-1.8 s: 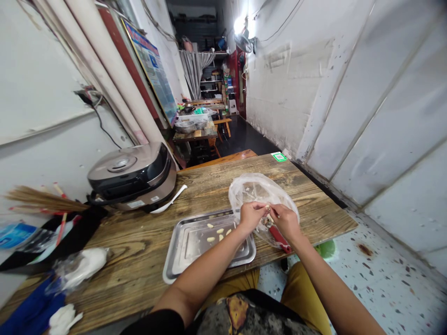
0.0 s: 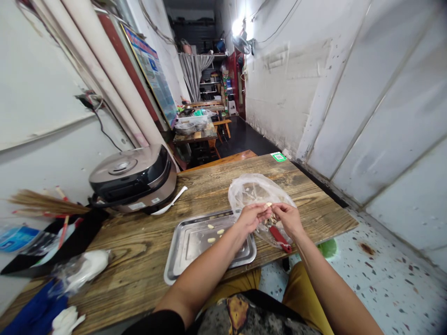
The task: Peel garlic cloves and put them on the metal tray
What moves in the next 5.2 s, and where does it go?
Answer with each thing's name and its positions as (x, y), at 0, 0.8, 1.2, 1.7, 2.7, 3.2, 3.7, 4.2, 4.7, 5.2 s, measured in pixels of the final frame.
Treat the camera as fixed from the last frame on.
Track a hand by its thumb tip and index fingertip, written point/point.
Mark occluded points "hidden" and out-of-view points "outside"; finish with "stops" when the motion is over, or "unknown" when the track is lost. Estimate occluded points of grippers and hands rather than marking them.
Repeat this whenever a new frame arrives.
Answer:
small pale garlic clove: (269, 205) (269, 204) (270, 204) (270, 204) (269, 205) (266, 206) (259, 209) (267, 204) stops
left hand: (268, 206)/(269, 205) (269, 204)/(269, 208) (270, 205)/(270, 208) (270, 207)/(270, 209) (268, 204)/(270, 209) (264, 207)/(265, 209) (260, 208)/(261, 211) (266, 206)/(267, 204) stops
right hand: (272, 206)/(271, 206) (271, 207)/(268, 203) (270, 207)/(269, 202) (270, 208)/(268, 203) (271, 206)/(268, 203) (273, 213)/(271, 214) (262, 208)/(259, 207) (270, 205)/(267, 206) stops

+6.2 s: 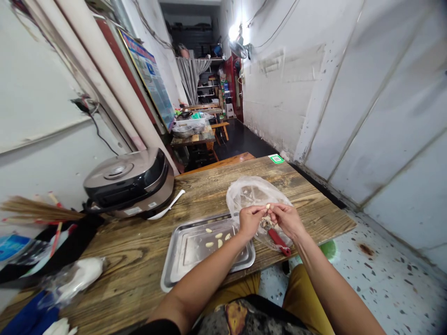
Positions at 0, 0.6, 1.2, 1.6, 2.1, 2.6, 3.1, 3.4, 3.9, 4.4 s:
small pale garlic clove: (268, 206) (268, 205) (268, 205) (266, 205) (266, 205) (261, 206) (223, 231) stops
left hand: (267, 209)/(268, 207) (269, 208)/(269, 206) (269, 208)/(270, 206) (267, 208)/(267, 205) (266, 207)/(266, 205) (262, 207)/(263, 204) (222, 233)/(228, 234) (222, 231)/(226, 231) (263, 215)/(267, 214) (271, 210)/(274, 207)
right hand: (271, 207)/(268, 206) (271, 207)/(268, 206) (270, 207)/(268, 207) (269, 205)/(268, 208) (268, 205)/(268, 210) (269, 202)/(274, 211) (277, 210)/(274, 210) (273, 213)/(271, 212) (269, 214)/(268, 216) (273, 206)/(272, 208)

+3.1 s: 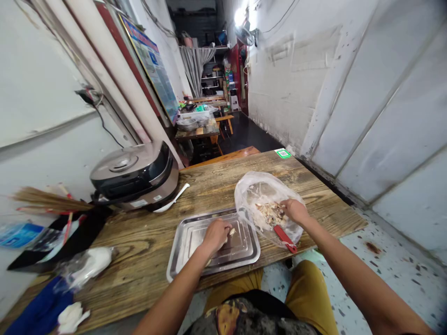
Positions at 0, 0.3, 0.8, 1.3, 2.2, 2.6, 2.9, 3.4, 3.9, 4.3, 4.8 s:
left hand: (227, 228)/(233, 229) (227, 226)/(231, 226) (268, 211)/(273, 210) (277, 206)/(280, 203) (277, 208)/(281, 207) (275, 206)/(280, 206) (277, 206)/(281, 208) (274, 207)/(278, 208) (274, 204)/(277, 205) (272, 201)/(273, 202) (272, 204)/(276, 203)
right hand: (283, 207)/(280, 206) (278, 209)/(276, 208) (275, 210)/(273, 212) (280, 202)/(279, 204) (277, 205)/(275, 207) (277, 203)/(275, 207) (278, 203)/(276, 208) (276, 204)/(274, 209) (277, 204)/(275, 208) (278, 203)/(281, 211) (274, 202)/(273, 205)

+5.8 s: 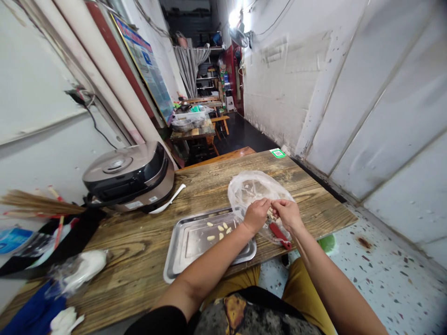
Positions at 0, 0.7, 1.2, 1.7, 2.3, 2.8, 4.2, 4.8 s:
left hand: (269, 207)/(274, 204) (266, 199)/(268, 198) (269, 201)/(271, 199) (270, 201)/(271, 200) (271, 201)/(271, 201) stops

